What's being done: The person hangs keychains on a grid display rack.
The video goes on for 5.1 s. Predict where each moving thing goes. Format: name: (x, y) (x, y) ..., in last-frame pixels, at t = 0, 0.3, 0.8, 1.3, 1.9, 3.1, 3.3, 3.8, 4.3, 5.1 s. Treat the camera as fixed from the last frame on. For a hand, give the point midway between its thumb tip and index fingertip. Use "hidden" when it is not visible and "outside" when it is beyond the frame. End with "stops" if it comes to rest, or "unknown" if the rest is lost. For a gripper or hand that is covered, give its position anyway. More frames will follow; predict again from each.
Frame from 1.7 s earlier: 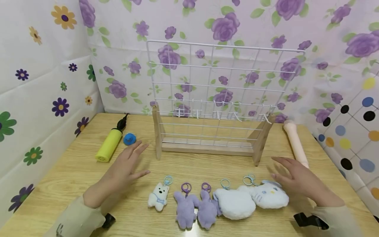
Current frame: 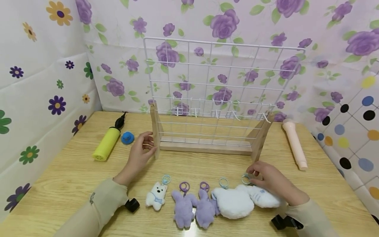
white cat head plush keychain: (264, 197) (264, 197) (263, 198) (264, 198) (267, 197) (259, 170) (261, 165) (260, 156) (258, 145) (257, 142)
right hand: (244, 175) (242, 177) (242, 178) (244, 178) (251, 174) (268, 154) (270, 147) (272, 138) (269, 126) (265, 122)

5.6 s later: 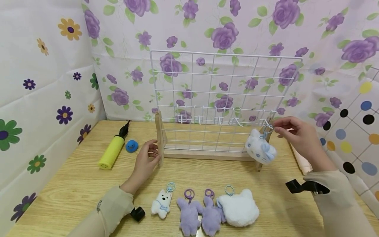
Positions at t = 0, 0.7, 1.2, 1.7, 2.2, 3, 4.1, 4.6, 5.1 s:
right hand: (270, 126) (274, 135) (262, 150) (248, 165) (234, 176) (224, 186) (225, 190) (228, 189) (231, 189)

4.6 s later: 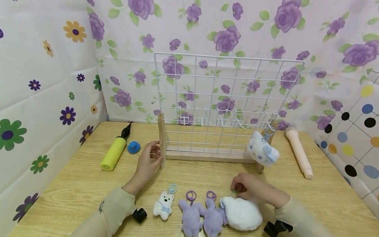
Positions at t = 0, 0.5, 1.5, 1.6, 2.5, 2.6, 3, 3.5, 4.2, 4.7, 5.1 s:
white cat head plush keychain: (242, 213) (244, 214) (244, 215) (244, 215) (245, 207) (245, 203) (244, 180) (242, 165) (243, 150) (239, 148) (237, 148)
right hand: (230, 191) (233, 191) (236, 191) (237, 190) (245, 178) (245, 175) (246, 160) (246, 145) (246, 128) (243, 128) (242, 127)

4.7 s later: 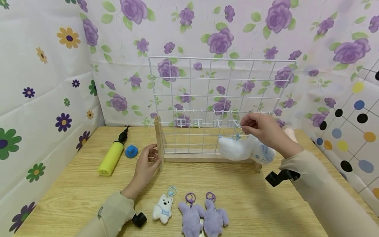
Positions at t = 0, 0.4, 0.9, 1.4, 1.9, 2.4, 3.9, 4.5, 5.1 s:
right hand: (239, 128) (238, 128) (237, 127) (240, 127) (238, 142) (230, 162) (207, 195) (208, 197) (206, 198)

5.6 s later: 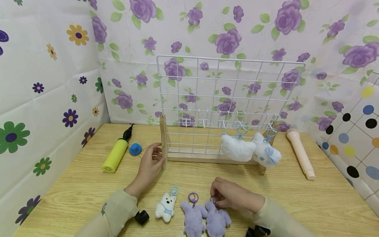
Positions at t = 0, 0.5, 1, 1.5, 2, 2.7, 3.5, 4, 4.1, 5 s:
purple plush keychain: (217, 221) (217, 221) (217, 221) (217, 221) (217, 220) (223, 198) (223, 165) (222, 149) (222, 148) (221, 144)
right hand: (211, 198) (211, 199) (211, 199) (213, 198) (216, 195) (221, 181) (224, 148) (226, 132) (225, 130) (223, 127)

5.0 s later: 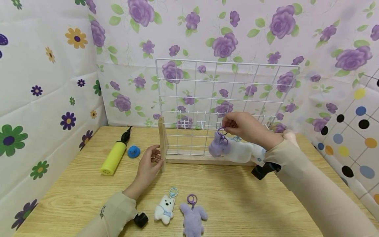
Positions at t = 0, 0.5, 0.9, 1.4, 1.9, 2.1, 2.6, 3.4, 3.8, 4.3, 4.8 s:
right hand: (221, 129) (222, 126) (224, 129) (218, 152) (211, 167) (208, 174) (201, 187) (191, 197) (190, 198) (192, 198) (194, 198)

